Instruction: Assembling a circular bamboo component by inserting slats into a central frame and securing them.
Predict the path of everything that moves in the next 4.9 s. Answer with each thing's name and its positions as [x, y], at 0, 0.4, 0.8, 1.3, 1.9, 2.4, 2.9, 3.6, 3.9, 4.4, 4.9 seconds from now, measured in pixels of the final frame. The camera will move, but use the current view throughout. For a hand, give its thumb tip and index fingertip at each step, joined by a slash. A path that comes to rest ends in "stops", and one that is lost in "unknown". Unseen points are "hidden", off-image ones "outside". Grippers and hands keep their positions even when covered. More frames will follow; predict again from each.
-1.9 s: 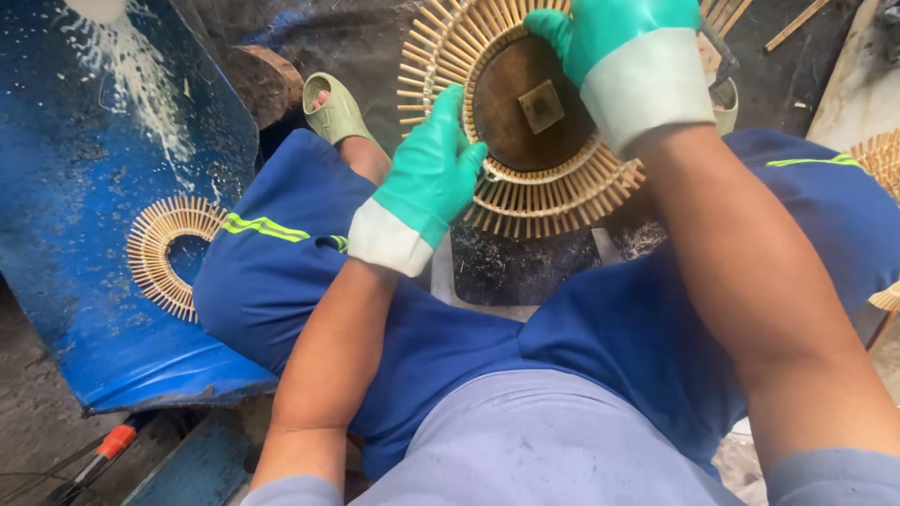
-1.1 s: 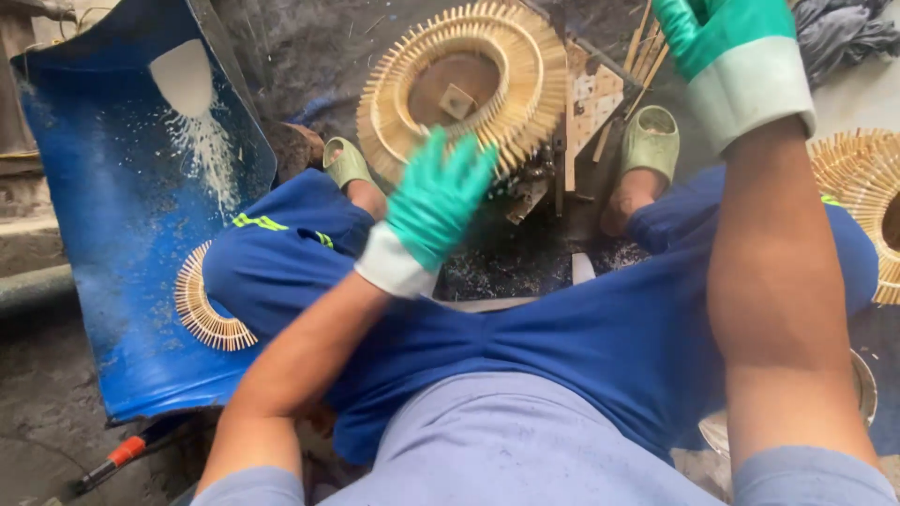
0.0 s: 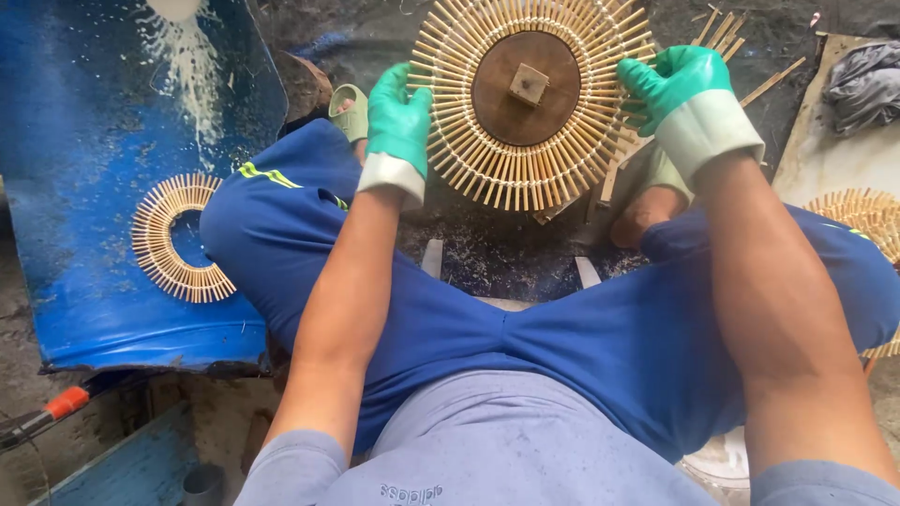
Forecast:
spoked bamboo ring: [529, 90] [527, 100] [529, 92] [525, 89] [543, 90] [522, 114] [515, 112] [475, 115] [489, 93] [545, 44] [546, 48]
long dark metal knife: hidden hidden [711, 78] [711, 78] [711, 78] [711, 78] [674, 150] outside outside [783, 229] [725, 244]
round wooden turntable mold: [527, 87] [535, 95] [544, 93] [542, 88] [569, 88] [541, 112] [531, 110] [498, 112] [511, 91] [559, 44] [560, 46]
left hand: [431, 88]/[417, 60] [557, 150]/[571, 32] [541, 160]/[571, 56] [547, 163]/[571, 63] [553, 163]/[575, 58] [545, 166]/[565, 69] [540, 161]/[558, 65] [503, 160]/[516, 78] [524, 139]/[530, 69] [576, 98]/outside [567, 98]/outside
right hand: [624, 66]/[630, 85] [618, 77]/[631, 95] [619, 123]/[637, 135] [620, 119]/[633, 125] [594, 205]/[604, 204] [573, 202]/[581, 199] [591, 169]/[586, 173] [720, 140]/[681, 139] [808, 159]/[818, 114] [757, 171]/[770, 128] [673, 176]/[661, 163]

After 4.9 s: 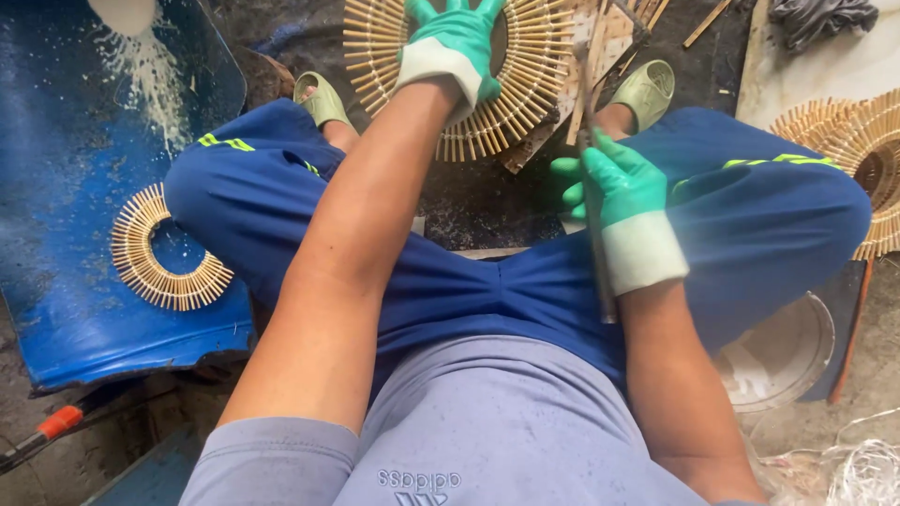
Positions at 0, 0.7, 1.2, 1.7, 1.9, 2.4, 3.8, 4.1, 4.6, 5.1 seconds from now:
long dark metal knife: [593, 183] [585, 179] [577, 175] [566, 174] [566, 174] [571, 173] [561, 175] stops
left hand: [486, 93]/outside [477, 96]/outside [497, 87]/outside [498, 83]/outside [494, 83]/outside [492, 88]/outside [499, 75]/outside [496, 81]/outside [491, 75]/outside [487, 87]/outside
right hand: [594, 152]/[583, 143] [592, 148]/[586, 137] [594, 143]/[587, 133] [587, 143]/[582, 131] [588, 143]/[582, 131] [592, 140]/[587, 131] [589, 138]/[584, 129] stops

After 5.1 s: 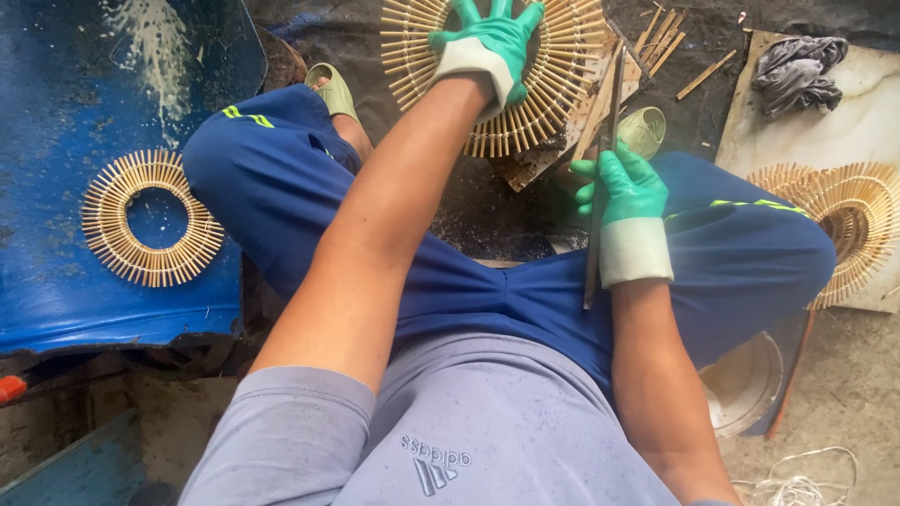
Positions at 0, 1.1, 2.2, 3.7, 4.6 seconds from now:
spoked bamboo ring: [492, 45] [491, 43] [495, 43] [508, 42] [510, 41]
round wooden turntable mold: [492, 39] [491, 39] [494, 37] [509, 37] [510, 35]
left hand: [509, 95]/outside [513, 86]/[539, 2] [520, 88]/[549, 3] [534, 87]/[556, 1] [526, 91]/[559, 10]

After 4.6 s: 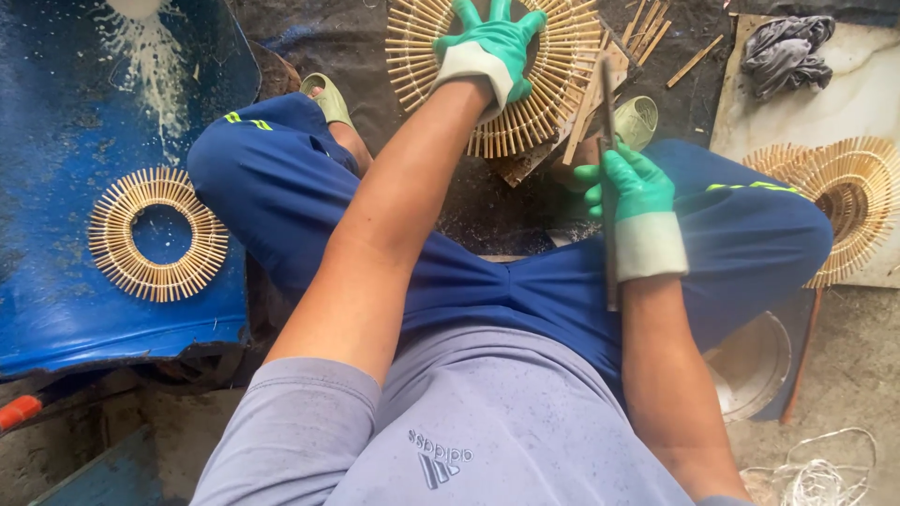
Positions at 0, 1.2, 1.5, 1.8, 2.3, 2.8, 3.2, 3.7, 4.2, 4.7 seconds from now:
left hand: [514, 95]/[541, 16] [520, 100]/[536, 6] [519, 95]/[539, 12] [515, 101]/[535, 5] [516, 100]/[534, 13] [508, 98]/[539, 27] [517, 96]/[535, 21] [515, 95]/[532, 16] [510, 97]/[529, 2] [506, 101]/[530, 18]

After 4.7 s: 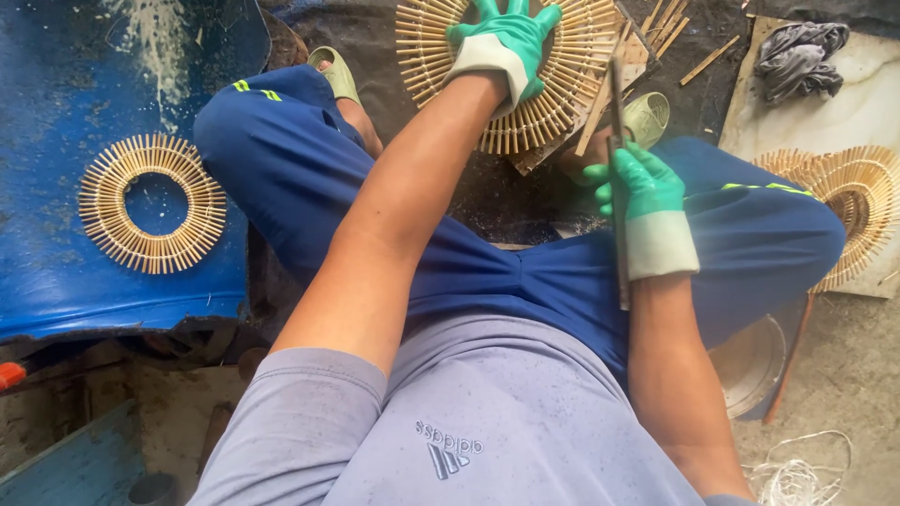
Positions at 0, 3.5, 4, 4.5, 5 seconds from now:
round wooden turntable mold: [506, 38] hidden [516, 47] [538, 45] [544, 69]

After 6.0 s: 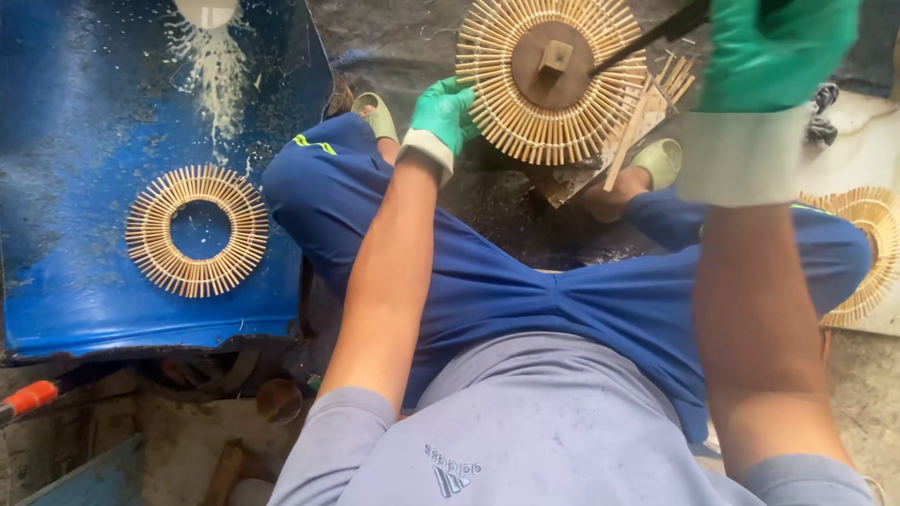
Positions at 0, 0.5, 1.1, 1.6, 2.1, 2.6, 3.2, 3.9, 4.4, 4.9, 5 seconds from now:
spoked bamboo ring: [551, 67] [561, 73] [846, 114] [801, 185] stops
spoked bamboo ring: [198, 231] [198, 231] [198, 231] [198, 231] [198, 231] [147, 218] [76, 211] outside outside [537, 13] [540, 11]
long dark metal knife: [682, 22] outside outside outside [822, 113] [736, 214] [699, 176] [652, 128] [655, 78] [641, 67] [645, 67]
left hand: [473, 90]/[474, 75] [469, 108]/[471, 96] [739, 82]/[752, 79] [751, 222]/[748, 208] [386, 72]/[371, 46] [248, 238]/[202, 225] [212, 219]/[157, 189] outside [419, 9]/[440, 11] [434, 56]/[425, 28] [434, 53]/[426, 26]
right hand: outside outside outside [896, 5]/outside [567, 110]/[564, 94] [628, 96]/[618, 95] unknown

